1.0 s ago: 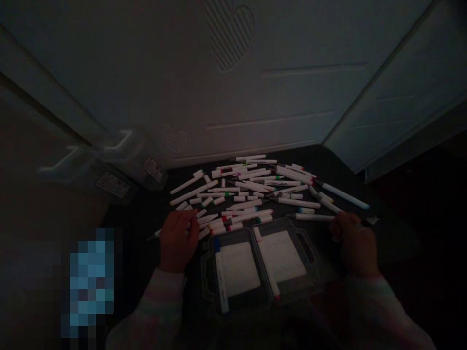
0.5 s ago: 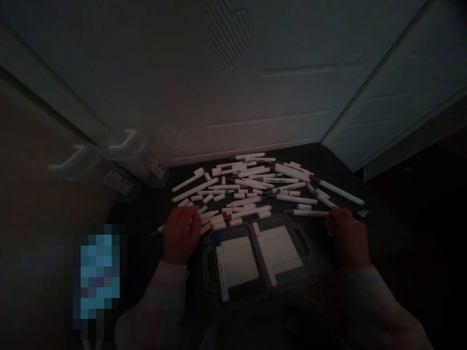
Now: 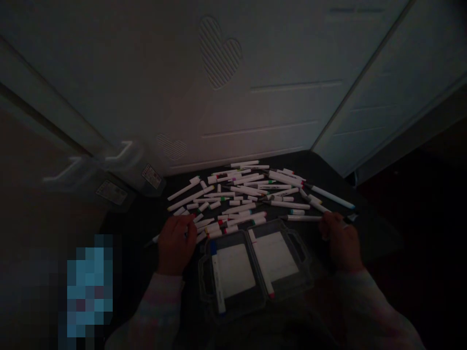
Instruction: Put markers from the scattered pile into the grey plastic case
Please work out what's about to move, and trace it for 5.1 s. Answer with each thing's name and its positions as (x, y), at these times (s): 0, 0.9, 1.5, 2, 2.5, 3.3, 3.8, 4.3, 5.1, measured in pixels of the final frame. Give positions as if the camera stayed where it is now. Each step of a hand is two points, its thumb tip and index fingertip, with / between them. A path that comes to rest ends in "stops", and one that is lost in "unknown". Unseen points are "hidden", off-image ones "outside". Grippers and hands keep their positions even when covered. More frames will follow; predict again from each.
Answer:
white marker with black band: (345, 220) (345, 220) (322, 229) (312, 227) (309, 227) (310, 229) (312, 224) stops
left hand: (192, 222)/(197, 218) (192, 222)/(197, 217) (192, 222)/(197, 217) (192, 222)/(196, 217) (192, 222)/(196, 218) (192, 222)/(195, 218) (191, 222)/(196, 218) (204, 222)/(207, 216) (223, 216)/(228, 212)

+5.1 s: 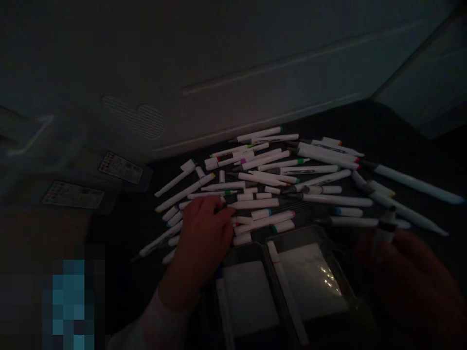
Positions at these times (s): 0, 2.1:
left hand: (228, 219)/(235, 211) (211, 208)/(211, 209)

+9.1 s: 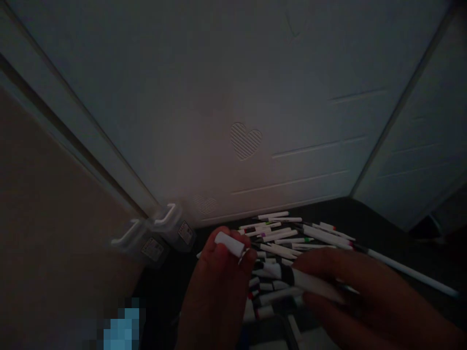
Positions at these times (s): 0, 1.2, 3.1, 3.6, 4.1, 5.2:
white marker with black band: hidden (297, 264) (292, 298) (294, 296) (296, 293) (247, 275)
white cap of the black marker: (230, 244) (233, 245) (256, 307) (259, 303) (261, 300) (223, 255)
left hand: (224, 244)/(227, 235) (232, 242)/(229, 231) (238, 288)/(291, 262) unknown

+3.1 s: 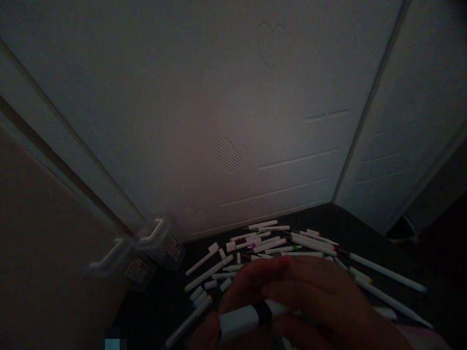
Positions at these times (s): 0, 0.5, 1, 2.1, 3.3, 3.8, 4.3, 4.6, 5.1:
white marker with black band: (271, 310) (274, 308) (276, 306) (233, 290) outside outside outside outside outside
white cap of the black marker: (238, 323) (241, 319) (244, 315) (210, 272) outside (257, 349) outside (304, 348) (294, 346)
right hand: (282, 313)/(258, 298) (266, 326)/(250, 316) (276, 317)/(266, 303) (295, 258)/(284, 250) outside outside outside outside outside

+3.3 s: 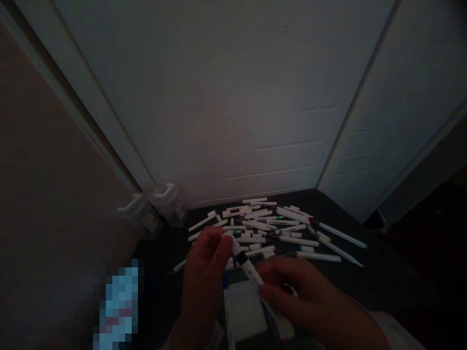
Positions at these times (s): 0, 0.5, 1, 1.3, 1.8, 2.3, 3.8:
white marker with black band: (253, 275) (252, 289) (283, 299) (281, 300) (273, 300) (254, 301) (245, 306)
white cap of the black marker: (232, 244) (240, 259) (275, 270) (272, 269) (265, 269) (247, 274) (238, 279)
left hand: (230, 234)/(229, 245) (243, 253)/(241, 251) (219, 291)/(210, 283) (223, 292)/(216, 282) (226, 292)/(225, 295) stops
right hand: (258, 291)/(254, 297) (257, 316)/(248, 287) (283, 312)/(281, 315) (281, 310)/(277, 291) (274, 310)/(267, 287) (258, 316)/(251, 287) (247, 316)/(241, 297)

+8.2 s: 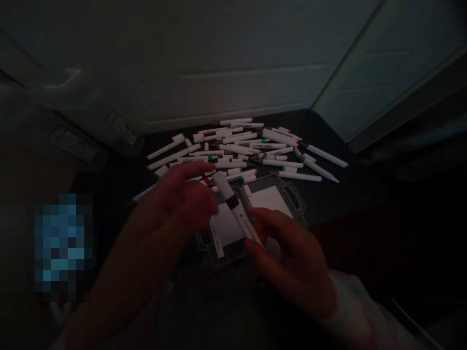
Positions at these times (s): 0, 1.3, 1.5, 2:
white cap of the black marker: (223, 186) (223, 191) (224, 194) (234, 201)
left hand: (210, 183)/(216, 170) (224, 185)/(222, 185) (222, 190)/(220, 187) (238, 195)/(236, 200)
right hand: (250, 247)/(245, 215) (249, 255)/(245, 246) (250, 260)/(248, 244) (251, 218)/(252, 202)

